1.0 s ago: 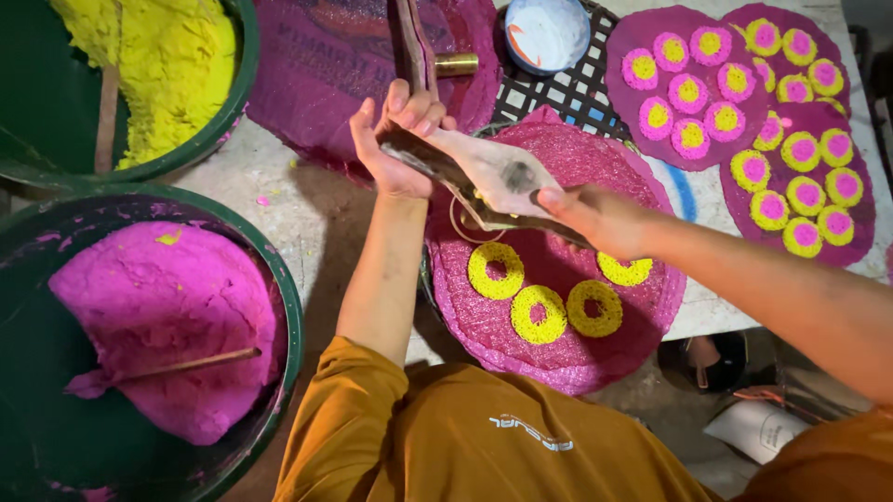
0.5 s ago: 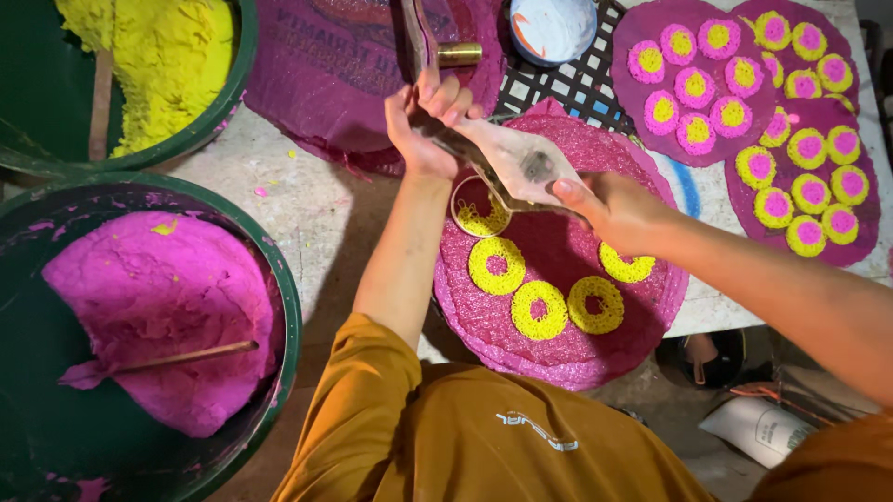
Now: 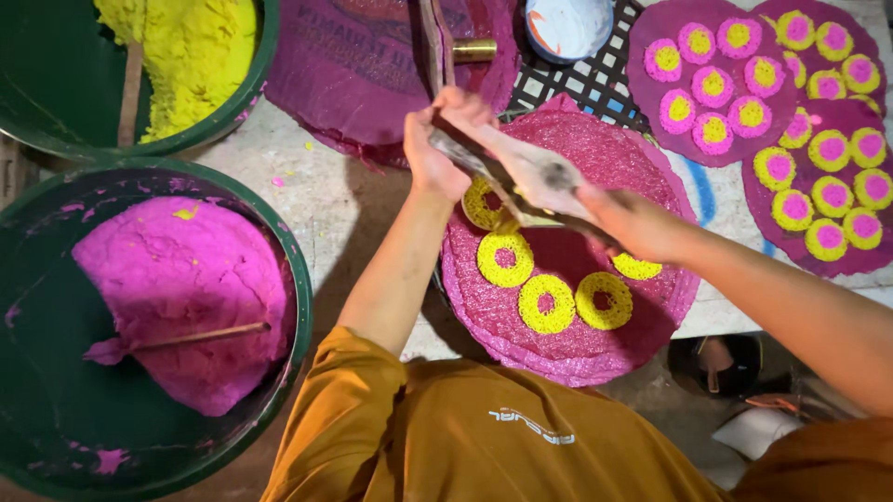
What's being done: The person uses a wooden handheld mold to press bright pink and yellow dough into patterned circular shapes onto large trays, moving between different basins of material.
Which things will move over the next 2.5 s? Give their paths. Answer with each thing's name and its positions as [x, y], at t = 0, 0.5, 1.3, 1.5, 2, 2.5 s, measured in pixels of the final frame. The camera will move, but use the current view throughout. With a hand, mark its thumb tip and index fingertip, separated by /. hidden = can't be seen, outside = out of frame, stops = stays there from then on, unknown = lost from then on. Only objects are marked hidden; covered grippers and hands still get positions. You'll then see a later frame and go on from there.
wooden dough press with brass cylinder: [530, 179] [725, 219] [684, 219] [603, 189] [555, 136] [549, 120]
thin white ring mold: [488, 202] [502, 199] [550, 155] [546, 158] [537, 165] [537, 165]
left hand: [423, 102]/[448, 102] [489, 234]/[510, 159] [561, 144]/[560, 88] [556, 80]/[575, 66] [471, 51]/[479, 74] [476, 37]/[480, 60]
right hand: [584, 191]/[594, 237] [779, 289]/[672, 266] [742, 277]/[661, 268] [660, 188]/[617, 232] [592, 144]/[608, 197] [585, 136]/[585, 154]

